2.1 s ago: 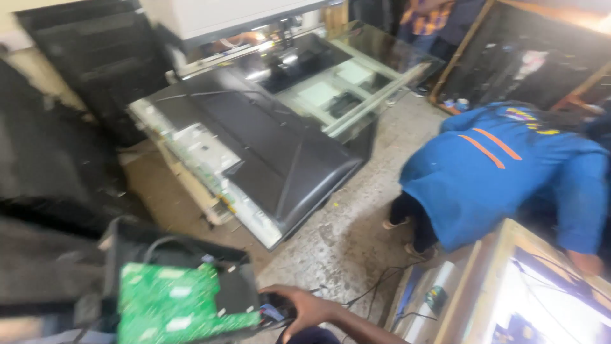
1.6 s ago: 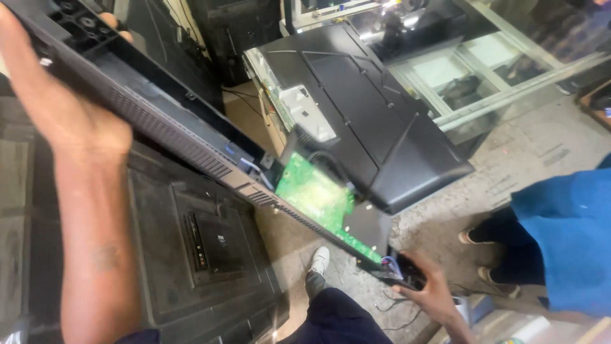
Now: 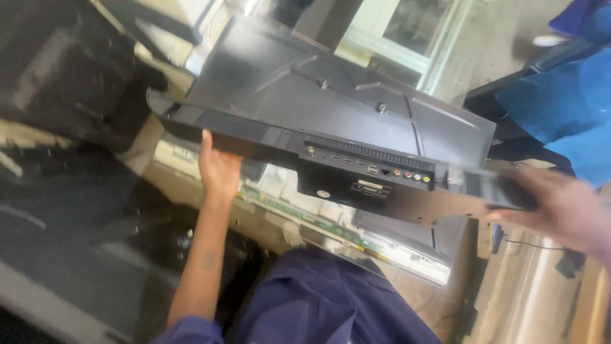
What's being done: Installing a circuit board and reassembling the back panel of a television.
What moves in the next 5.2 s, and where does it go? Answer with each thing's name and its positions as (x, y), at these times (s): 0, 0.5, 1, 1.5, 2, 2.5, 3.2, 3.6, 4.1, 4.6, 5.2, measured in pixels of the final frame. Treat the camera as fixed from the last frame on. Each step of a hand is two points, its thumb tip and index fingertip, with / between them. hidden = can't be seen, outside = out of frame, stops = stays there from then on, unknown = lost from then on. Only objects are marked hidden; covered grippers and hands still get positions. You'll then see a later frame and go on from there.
black TV back cover with green circuit board: (348, 172) outside outside (451, 109) (393, 186) (346, 174) (333, 154) (330, 144) (314, 135) stops
black cable with orange ribbon connector: outside outside outside outside outside outside outside outside (335, 194) (335, 190) (320, 178)
left hand: (207, 133)/(225, 127) (523, 159)/outside outside (471, 166)/(441, 150) (413, 254)/(406, 235) (320, 194)/(316, 188) (296, 129)/(294, 116) (302, 113)/(292, 115) (294, 104)/(278, 109) (294, 107)/(283, 104) (292, 144)/(294, 144)

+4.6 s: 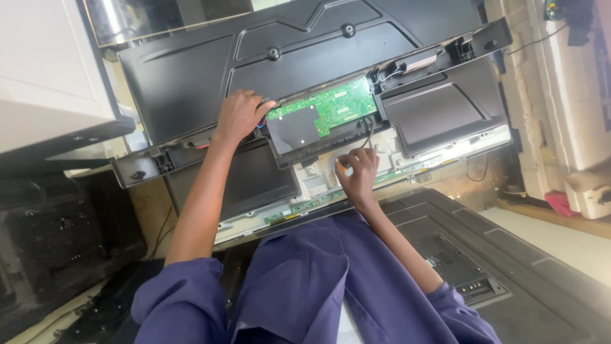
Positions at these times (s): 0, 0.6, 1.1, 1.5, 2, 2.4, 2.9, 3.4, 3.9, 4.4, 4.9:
black cable with orange ribbon connector: (366, 143) (348, 147) hidden hidden hidden hidden hidden hidden hidden hidden hidden
left hand: (276, 106)/(260, 111) (305, 142)/(306, 140) (280, 162)/(271, 157) (281, 161)/(270, 155) (281, 166)/(266, 151) (279, 167)/(265, 150) stops
right hand: (337, 163)/(339, 163) (333, 139)/(335, 138) (328, 139)/(333, 139) (326, 137)/(331, 138) (326, 136)/(330, 138) (325, 139)/(329, 138) (323, 136)/(329, 135) stops

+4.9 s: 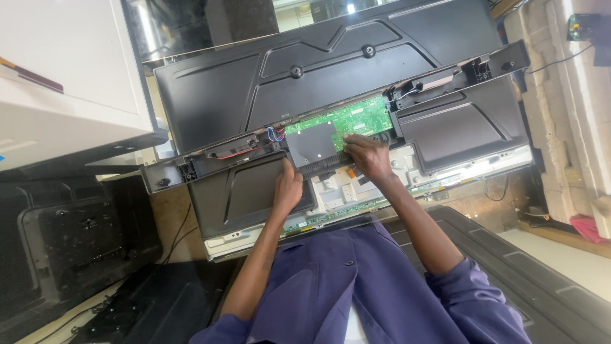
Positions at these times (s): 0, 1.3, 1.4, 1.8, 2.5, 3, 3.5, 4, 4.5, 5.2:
black TV back cover with green circuit board: (339, 131) (342, 129) (342, 129) (340, 129) (344, 127) (347, 141) stops
black cable with orange ribbon connector: hidden (379, 156) (379, 157) (394, 162) (398, 159) (386, 165) (387, 164) (387, 164) (386, 164) (381, 163)
left hand: (297, 175)/(283, 158) (286, 132)/(277, 130) (286, 126)/(279, 108) (290, 120)/(289, 113) (293, 122)/(291, 104) (377, 200)/(376, 196) (381, 200)/(381, 200) (381, 197)/(382, 196) (382, 197)/(382, 197) (373, 201)/(375, 196)
right hand: (344, 147)/(346, 149) (375, 166)/(373, 164) (373, 165)/(371, 166) (388, 173)/(387, 176) (389, 177)/(390, 176) (387, 185)/(389, 183) (389, 180)/(392, 179) (389, 180)/(392, 180) (389, 180)/(390, 180) (384, 184)/(386, 183)

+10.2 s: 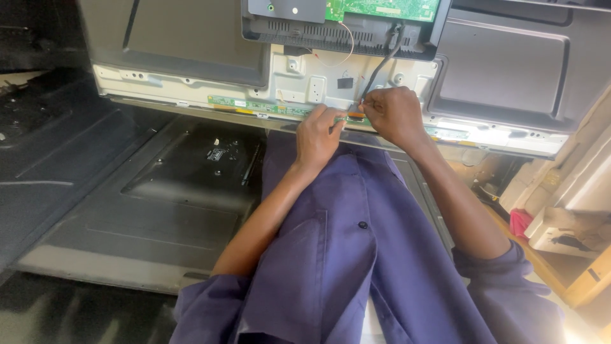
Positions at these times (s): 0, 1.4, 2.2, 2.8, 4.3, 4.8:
right hand: (365, 106)/(367, 104) (364, 105)/(366, 105) (362, 108)/(366, 109) (362, 108)/(365, 107) (361, 115)/(370, 118) (395, 132)/(401, 138)

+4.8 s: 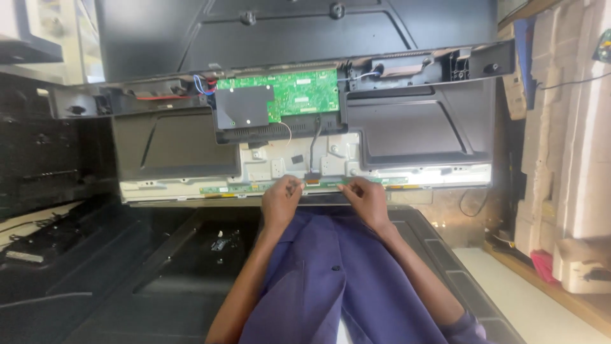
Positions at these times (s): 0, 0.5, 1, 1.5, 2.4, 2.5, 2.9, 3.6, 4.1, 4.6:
black TV back cover with green circuit board: (279, 100) (279, 100) (279, 100) (279, 100) (279, 101) (284, 97) (286, 99) (286, 121) (288, 147) (288, 160)
left hand: (301, 186)/(298, 183) (303, 189)/(304, 186) (291, 191)/(292, 187) (258, 189)/(261, 184) (156, 101)/(155, 61) (171, 100)/(170, 66) (170, 99)/(170, 81) (141, 128)/(143, 110) (143, 147)/(155, 132) (165, 179)/(173, 163)
right hand: (341, 188)/(348, 192) (363, 130)/(353, 117) (357, 117)/(347, 109) (354, 118)/(347, 115) (417, 97)/(427, 61) (418, 90)/(420, 49) (418, 79)/(415, 58) (435, 121)/(434, 89) (448, 140)/(454, 137) (434, 183)/(432, 165)

